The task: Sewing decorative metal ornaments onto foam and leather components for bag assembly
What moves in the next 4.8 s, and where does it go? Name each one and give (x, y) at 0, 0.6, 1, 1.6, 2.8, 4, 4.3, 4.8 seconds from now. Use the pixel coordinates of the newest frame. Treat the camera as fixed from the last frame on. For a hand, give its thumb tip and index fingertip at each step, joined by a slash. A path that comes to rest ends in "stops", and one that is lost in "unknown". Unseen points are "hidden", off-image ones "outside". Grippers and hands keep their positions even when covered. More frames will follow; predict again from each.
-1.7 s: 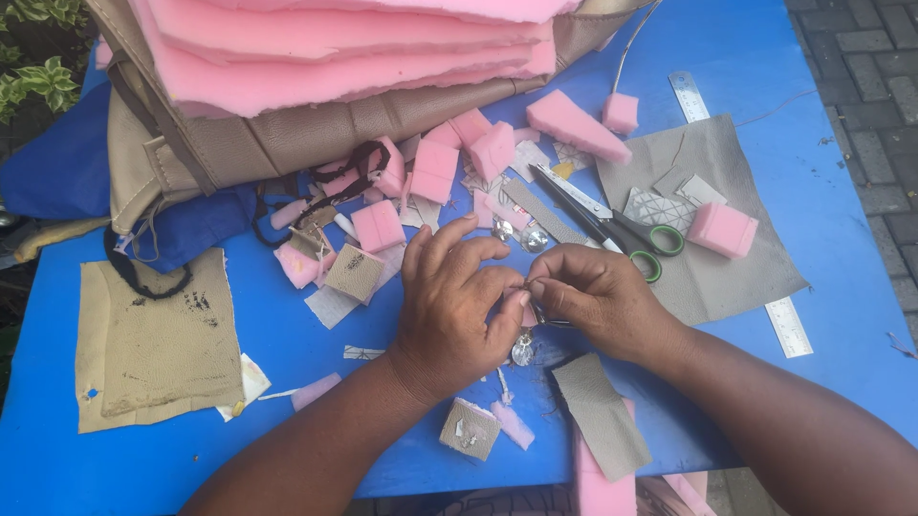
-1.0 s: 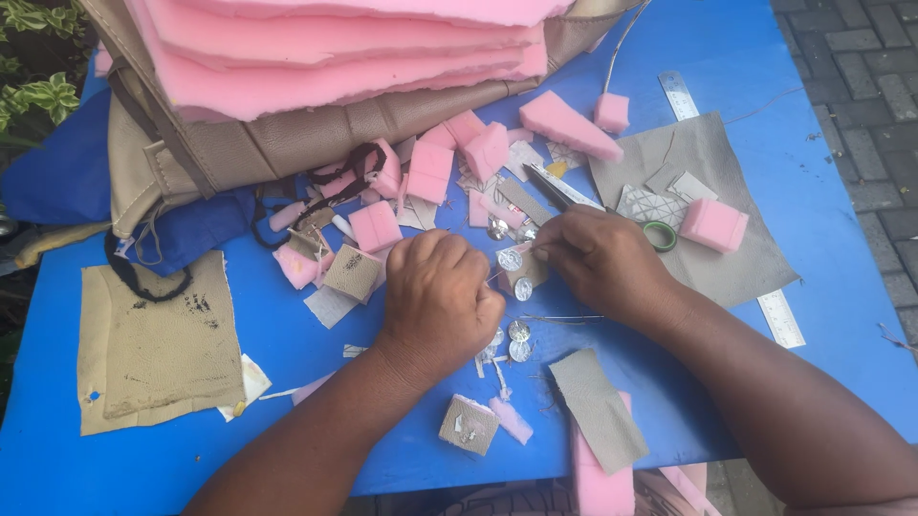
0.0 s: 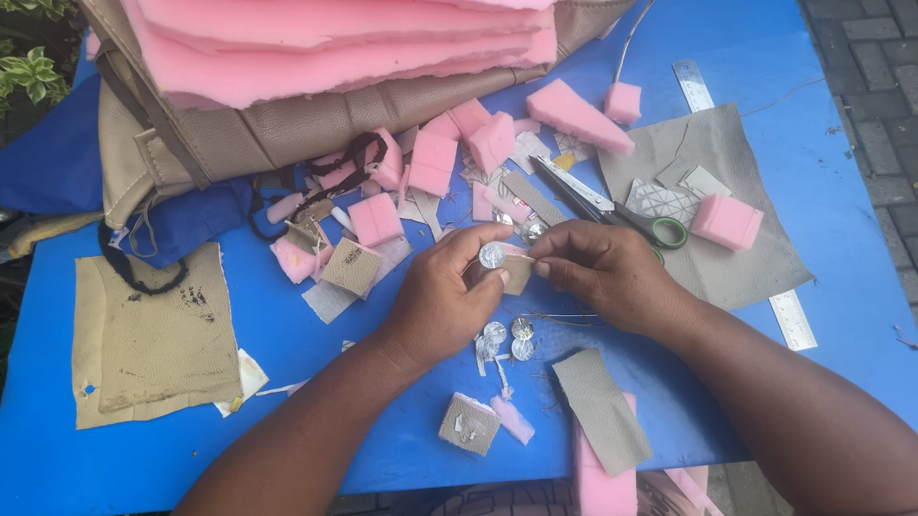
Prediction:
leather-faced foam square with two silver ornaments: (512, 268) (509, 292) (503, 264) (506, 287) (521, 284) (518, 288) hidden hidden
black and green scissors: (612, 209) (612, 209) (616, 216) (602, 208) (505, 252) (500, 262) (489, 283) (482, 292)
left hand: (496, 267)/(504, 226) (496, 275)/(497, 276) (484, 252)/(481, 252) (500, 324)/(514, 246) (493, 259)/(492, 255) (493, 267)/(478, 272) (506, 270)/(501, 279) (508, 281)/(506, 279)
right hand: (543, 267)/(534, 258) (551, 243)/(545, 242) (646, 234)/(678, 239) (640, 239)/(657, 239) (552, 280)/(555, 248) (560, 269)/(567, 248) (544, 282)/(555, 260) (534, 287)/(542, 268)

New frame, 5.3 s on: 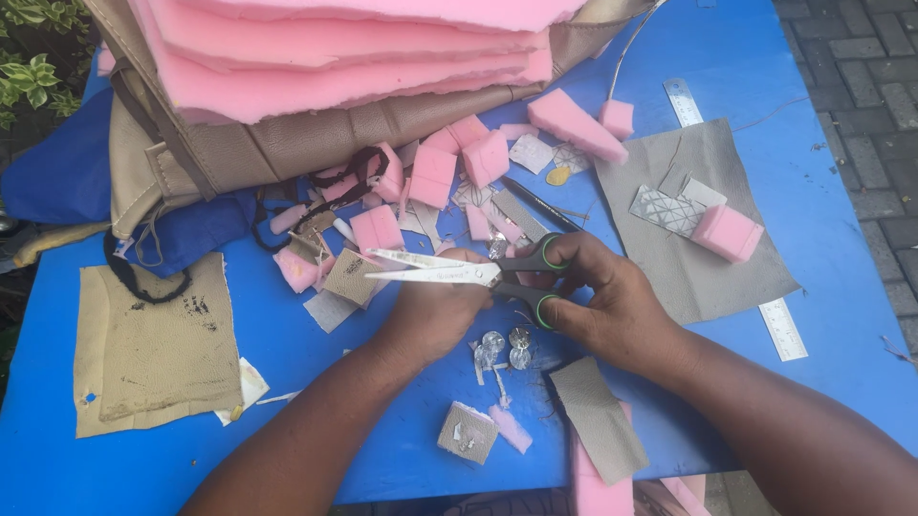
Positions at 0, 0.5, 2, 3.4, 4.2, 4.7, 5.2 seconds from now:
leather-faced foam square with two silver ornaments: hidden (483, 257) (438, 209) (470, 232) (485, 261) (495, 248) (523, 268)
black and green scissors: (496, 274) (520, 249) (519, 281) (503, 267) (507, 264) (569, 200) (586, 198)
left hand: (488, 275)/(490, 276) (451, 249)/(457, 250) (424, 229)/(431, 225) (455, 247)/(455, 256) (477, 274)/(476, 286) (488, 275)/(470, 251) (516, 287)/(513, 249)
right hand: (537, 300)/(545, 272) (538, 297)/(568, 278) (544, 325)/(560, 317) (522, 327)/(538, 341) (531, 336)/(547, 331) (595, 250)/(614, 232) (550, 265)/(551, 242)

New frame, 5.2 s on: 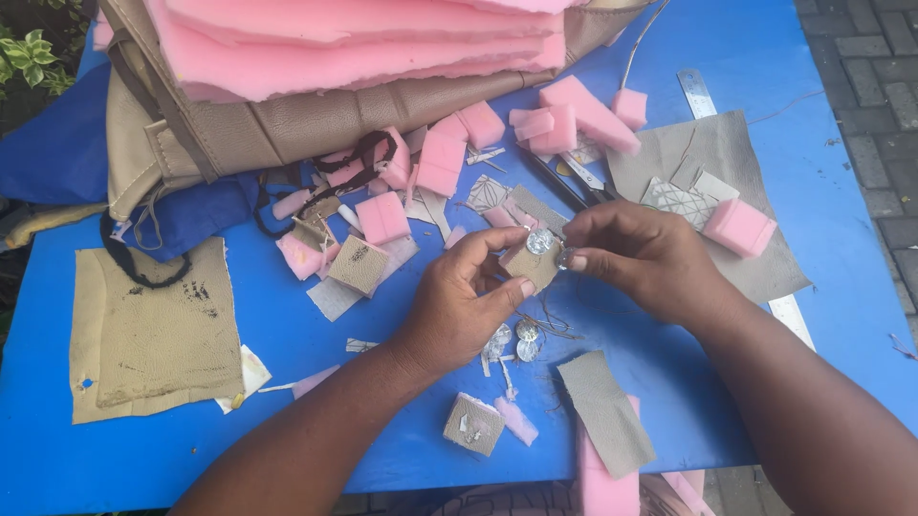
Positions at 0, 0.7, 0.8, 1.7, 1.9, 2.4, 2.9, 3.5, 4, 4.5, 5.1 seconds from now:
leather-faced foam square with two silver ornaments: (534, 261) (445, 240) (439, 237) (438, 228) stops
leather-faced foam square with black marking: (359, 265) (359, 265) (359, 265) (359, 265) (359, 265) (359, 265) (359, 265) (359, 265) (359, 265) (374, 254) (405, 283)
sewing needle with thread: (542, 324) (542, 324) (542, 324) (542, 324) (542, 324) (524, 319) (540, 305) (618, 215) (667, 185) (579, 252) (569, 256)
left hand: (526, 280)/(524, 241) (424, 223)/(441, 208) (420, 221)/(431, 210) (501, 294)/(509, 289) (493, 286)/(504, 278) (488, 310)/(484, 307) (528, 303)/(532, 267) (554, 324)/(573, 311) (497, 255)/(509, 229) (374, 270)/(365, 226) (404, 287)/(401, 237)
right hand: (560, 258)/(561, 235) (552, 267)/(557, 260) (554, 265)/(559, 257) (574, 322)/(573, 315) (563, 325)/(569, 322) (563, 316)/(561, 314) (538, 303)/(531, 299) (644, 231)/(632, 232) (677, 178)/(696, 179) (588, 239)/(593, 234) (568, 252)/(569, 248)

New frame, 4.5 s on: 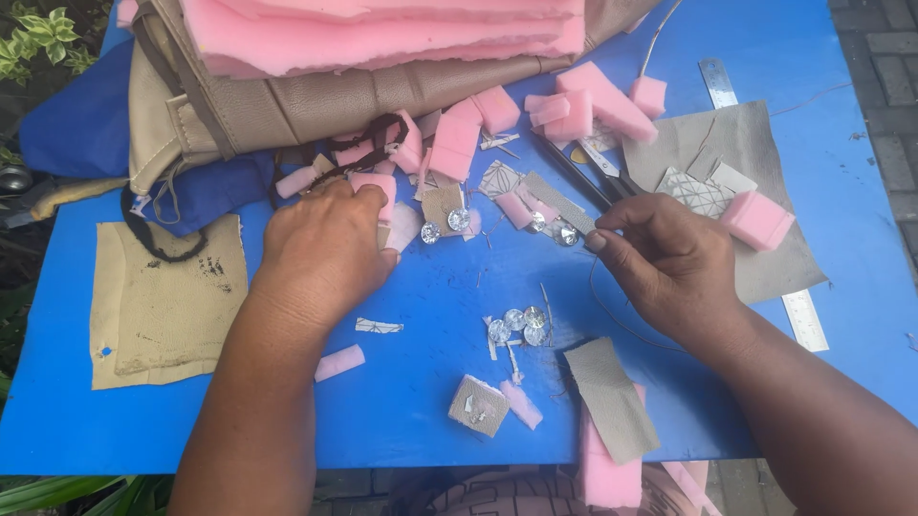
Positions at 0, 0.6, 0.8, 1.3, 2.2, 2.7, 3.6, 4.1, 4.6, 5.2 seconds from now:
leather-faced foam square with two silver ornaments: (443, 209) (443, 209) (443, 209) (443, 209) (486, 190) (508, 224) (539, 254) (537, 249) (535, 249) (530, 261)
leather-faced foam square with black marking: (382, 236) (412, 265) (430, 286) (549, 266) (546, 261) (546, 266) (558, 257) hidden hidden hidden
sewing needle with thread: (585, 234) (572, 238) (574, 239) (570, 234) (568, 234) (577, 225) (568, 272) (565, 270) (574, 277) (569, 281)
pink foam cube: (374, 191) (372, 196) (381, 211) (365, 212) (371, 207) (399, 207) (405, 225) stops
left hand: (382, 252)/(374, 208) (411, 269)/(410, 220) (427, 290)/(434, 257) (477, 220)/(479, 191) (484, 231)/(479, 186) (501, 252)/(518, 205) (550, 294)/(536, 213) (543, 284)/(534, 206) (546, 284)/(537, 222) (530, 294)/(537, 232)
right hand: (596, 226)/(601, 221) (576, 239)/(576, 234) (576, 241)/(576, 236) (565, 283)/(563, 256) (567, 269)/(567, 241) (573, 247)/(580, 219) (562, 278)/(562, 248) (557, 282)/(551, 261) (554, 282)/(549, 263) (547, 281)/(543, 261)

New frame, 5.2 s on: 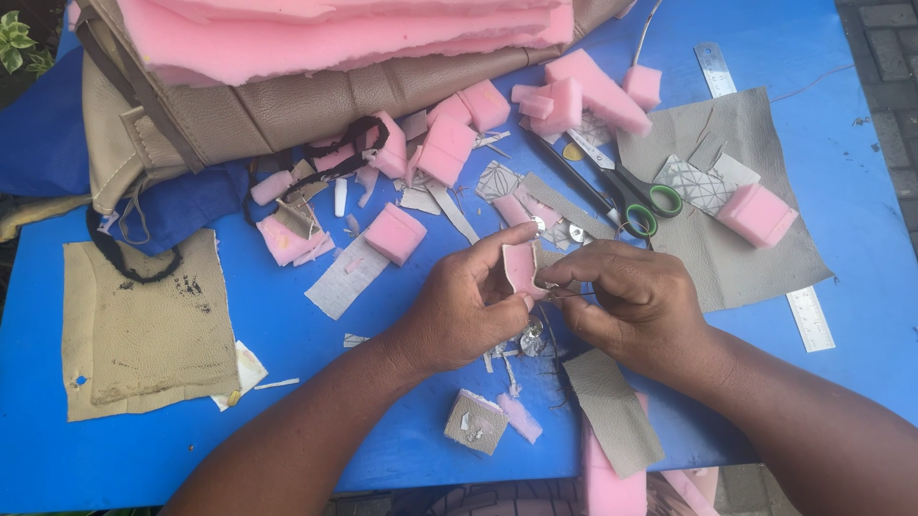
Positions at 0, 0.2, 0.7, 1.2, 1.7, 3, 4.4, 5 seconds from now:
leather-faced foam square with two silver ornaments: (526, 269) (522, 265) (537, 283) (552, 260) (588, 187) (575, 171) stops
sewing needle with thread: (569, 294) (559, 294) hidden hidden hidden (578, 216) (572, 244) (578, 220)
round silver ornament: hidden hidden hidden hidden (529, 327) hidden (570, 271) (557, 258)
left hand: (528, 300)/(533, 233) (511, 295)/(521, 230) (499, 319)/(545, 232) (535, 293)/(538, 242) (511, 265)/(504, 212) (545, 315)/(540, 304) (569, 316)/(561, 259) (582, 336)/(554, 305)
right hand: (545, 291)/(540, 269) (547, 286)/(541, 265) (557, 277)/(552, 249) (558, 260)/(558, 246) (604, 184)/(621, 169) (589, 222)/(587, 216) (583, 254)/(578, 258) (584, 240)/(593, 246)

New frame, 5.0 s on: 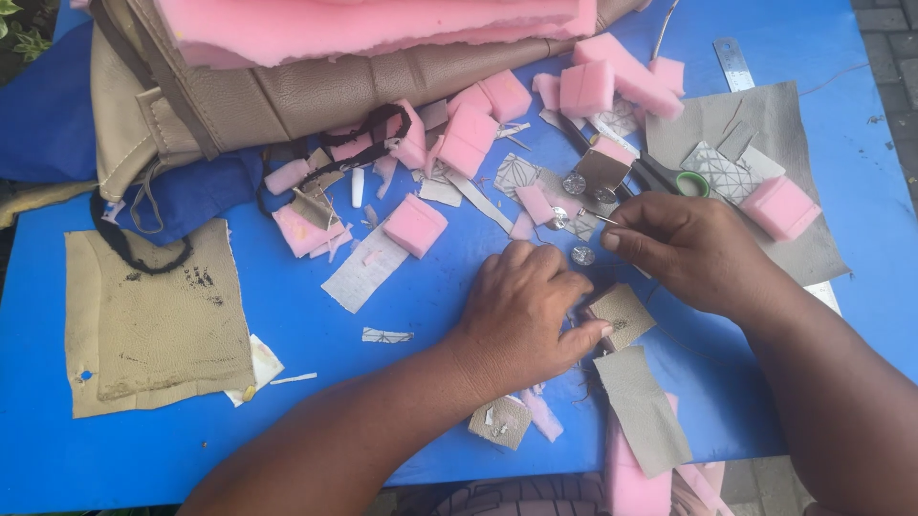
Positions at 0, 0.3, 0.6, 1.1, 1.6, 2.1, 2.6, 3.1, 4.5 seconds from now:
leather-faced foam square with black marking: (620, 317) (598, 275) (579, 272) (594, 241) (593, 235) (604, 221) (600, 222) (625, 192) (617, 209)
grey leather strip: (643, 410) (643, 410) (643, 410) (654, 423) (635, 396) (535, 226) (466, 224) stops
long pink foam block with leather backing: (640, 482) (640, 482) (640, 482) (640, 482) (632, 440) (608, 309) (608, 309) (617, 293) (403, 236)
sewing needle with thread: (600, 216) (602, 218) (601, 211) (600, 199) (610, 200) (620, 187) (610, 195) (646, 161) (635, 174)
left hand: (605, 333)/(577, 302) (570, 292)/(561, 292) (586, 299)/(553, 212) (601, 507)/(675, 442) (579, 372)/(604, 386) (501, 238)/(510, 241) (538, 362)/(571, 357) (592, 297)/(605, 282) (419, 239)/(390, 219)
right hand: (606, 236)/(614, 243) (602, 251)/(606, 240) (592, 282)/(583, 257) (595, 246)/(592, 221) (594, 240)/(595, 216) (590, 212)/(597, 196) (597, 216)/(608, 197) (623, 184)/(628, 173) (619, 202)/(620, 187)

